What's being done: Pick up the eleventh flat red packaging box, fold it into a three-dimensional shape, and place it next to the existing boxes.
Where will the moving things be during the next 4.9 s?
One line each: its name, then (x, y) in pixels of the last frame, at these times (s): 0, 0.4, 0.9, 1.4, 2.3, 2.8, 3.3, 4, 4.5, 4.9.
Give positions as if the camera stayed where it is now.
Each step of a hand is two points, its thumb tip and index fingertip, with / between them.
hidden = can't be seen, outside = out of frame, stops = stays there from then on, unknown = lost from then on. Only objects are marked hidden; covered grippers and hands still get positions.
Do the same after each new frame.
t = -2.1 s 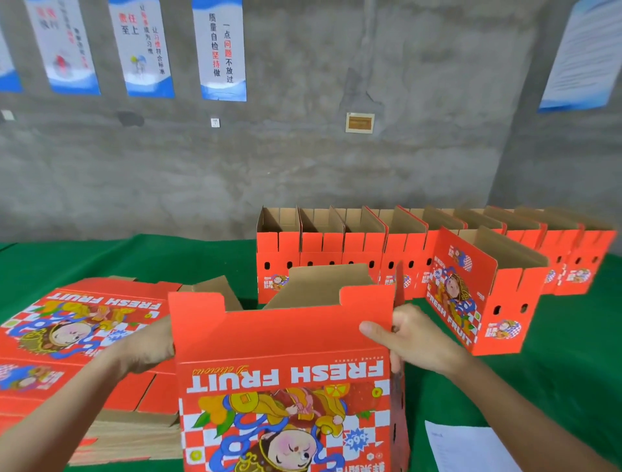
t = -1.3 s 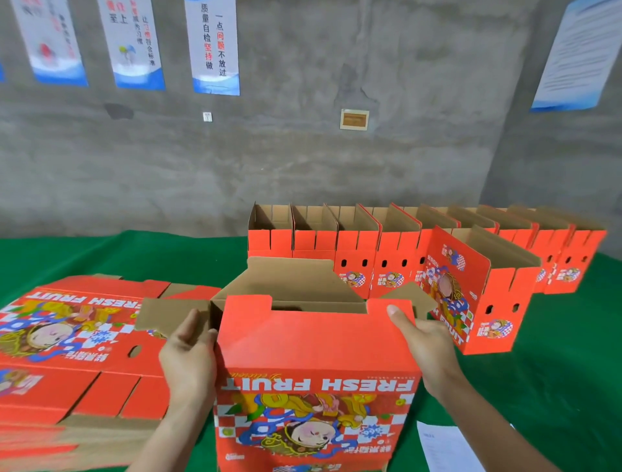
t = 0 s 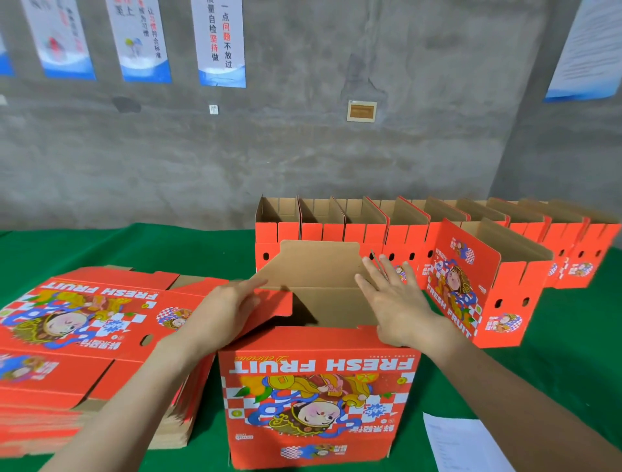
red fresh fruit cardboard box: (316, 365) (316, 365) (316, 369) (316, 371) (314, 373) (311, 325) (334, 294) (426, 282) (455, 283) (461, 289)
left hand: (256, 298)/(267, 274) (267, 306)/(279, 260) (256, 304)/(267, 289) (287, 315)/(267, 272) (251, 299)/(242, 292) (232, 270)/(229, 284) (238, 313)/(245, 292) (421, 276)/(429, 242) (427, 287)/(445, 263) (378, 285)/(387, 255)
right hand: (384, 317)/(358, 265) (368, 313)/(355, 264) (380, 304)/(372, 299) (350, 304)/(360, 277) (398, 288)/(396, 297) (395, 301)/(383, 320) (399, 321)/(390, 307) (415, 330)/(429, 324) (428, 333)/(428, 314) (416, 313)/(430, 279)

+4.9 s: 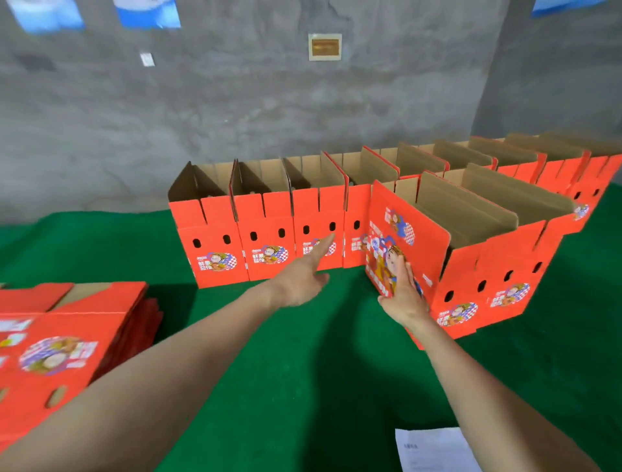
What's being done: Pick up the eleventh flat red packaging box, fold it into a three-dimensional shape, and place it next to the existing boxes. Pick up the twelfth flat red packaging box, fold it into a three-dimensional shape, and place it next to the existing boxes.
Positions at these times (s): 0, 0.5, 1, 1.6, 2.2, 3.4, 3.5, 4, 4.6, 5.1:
red fresh fruit cardboard box: (49, 346) outside outside outside outside hidden hidden outside outside outside
left hand: (324, 275)/(334, 232) outside (28, 446)/(16, 404) outside outside outside outside (6, 395)/outside (55, 397)/(48, 351) (78, 414)/(59, 332)
right hand: (381, 299)/(398, 252) (286, 314)/(291, 283) (158, 395)/(155, 404) (274, 312)/(259, 311) (304, 312)/(306, 282) (238, 341)/(246, 323) (258, 342)/(264, 321) (309, 386)/(320, 360) (311, 332)/(342, 384) (311, 375)/(267, 302)

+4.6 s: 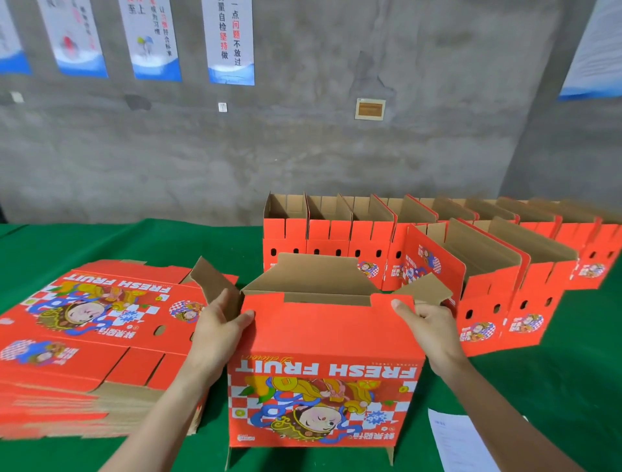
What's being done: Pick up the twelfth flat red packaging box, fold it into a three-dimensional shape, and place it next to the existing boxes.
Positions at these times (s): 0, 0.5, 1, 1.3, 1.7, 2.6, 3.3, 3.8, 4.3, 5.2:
red fresh fruit cardboard box: (326, 360) (326, 360) (326, 361) (327, 361) (328, 364) (330, 368) (330, 372) (331, 371) (332, 371) (335, 296)
left hand: (252, 311)/(243, 288) (257, 326)/(250, 278) (274, 307)/(282, 282) (282, 310)/(291, 270) (284, 310)/(291, 270) (305, 321)/(289, 299) (304, 329)/(284, 291) (281, 302)/(273, 284) (280, 298)/(255, 282) (258, 308)/(256, 277)
right hand: (394, 300)/(411, 333) (390, 328)/(362, 282) (390, 325)/(355, 276) (381, 326)/(345, 281) (386, 311)/(372, 287) (367, 314)/(370, 298) (362, 325)/(368, 292) (371, 315)/(369, 288) (391, 298)/(403, 312) (404, 271)/(390, 280)

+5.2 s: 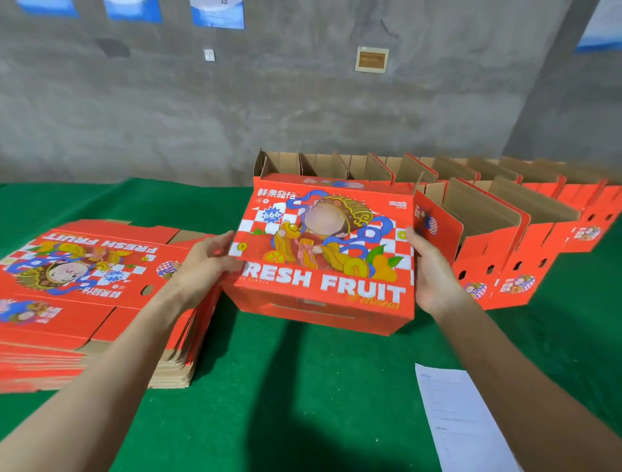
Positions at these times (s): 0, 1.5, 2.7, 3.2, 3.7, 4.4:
red fresh fruit cardboard box: (326, 255) (317, 284) (419, 255) (435, 253) (459, 251) (482, 247)
left hand: (245, 266)/(243, 235) (323, 296)/(314, 266) (422, 259)/(413, 249) (448, 266)/(449, 259) (464, 260)/(469, 262) (475, 253)/(473, 235)
right hand: (399, 229)/(384, 238) (334, 349)/(328, 323) (422, 293)/(418, 278) (439, 313)/(442, 296) (459, 303)/(464, 293) (468, 275)/(483, 272)

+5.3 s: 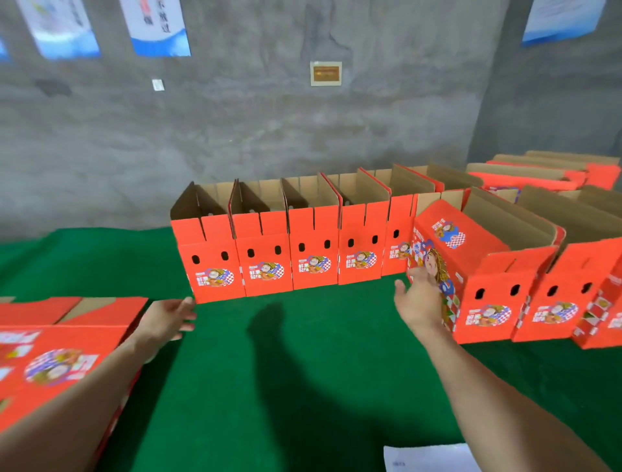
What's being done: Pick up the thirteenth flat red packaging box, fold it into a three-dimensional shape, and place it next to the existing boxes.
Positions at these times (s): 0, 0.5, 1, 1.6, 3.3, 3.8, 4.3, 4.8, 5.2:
red fresh fruit cardboard box: (49, 360) outside outside (75, 423) outside outside outside outside outside
left hand: (190, 300)/(195, 307) outside outside outside outside outside (55, 430)/outside (61, 448)/(68, 350) (98, 374)/(121, 305)
right hand: (400, 283)/(412, 275) (153, 364)/(165, 353) (150, 393)/(140, 407) (296, 321)/(282, 325) (243, 409)/(250, 433) (285, 365)/(291, 412) (276, 384)/(265, 305) (298, 380)/(243, 305) (291, 379)/(213, 313)

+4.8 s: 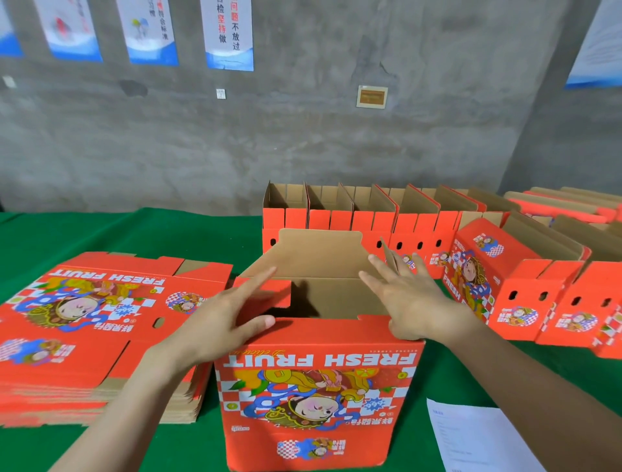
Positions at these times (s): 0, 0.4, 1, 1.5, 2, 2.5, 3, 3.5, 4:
red fresh fruit cardboard box: (316, 355) (315, 354) (313, 358) (315, 362) (315, 360) (314, 359) (311, 307) (327, 282) (375, 302)
left hand: (273, 319)/(278, 266) (262, 294)/(272, 255) (256, 286)/(275, 264) (286, 310)/(271, 267) (290, 313)/(273, 272) (253, 281)/(247, 292) (234, 248)/(238, 270) (239, 286)/(248, 252) (345, 295)/(332, 271)
right hand: (397, 313)/(360, 263) (393, 311)/(353, 260) (383, 310)/(375, 308) (359, 299)/(366, 264) (356, 303)/(364, 271) (389, 280)/(390, 294) (399, 268)/(374, 286) (401, 313)/(393, 274) (368, 357)/(365, 336)

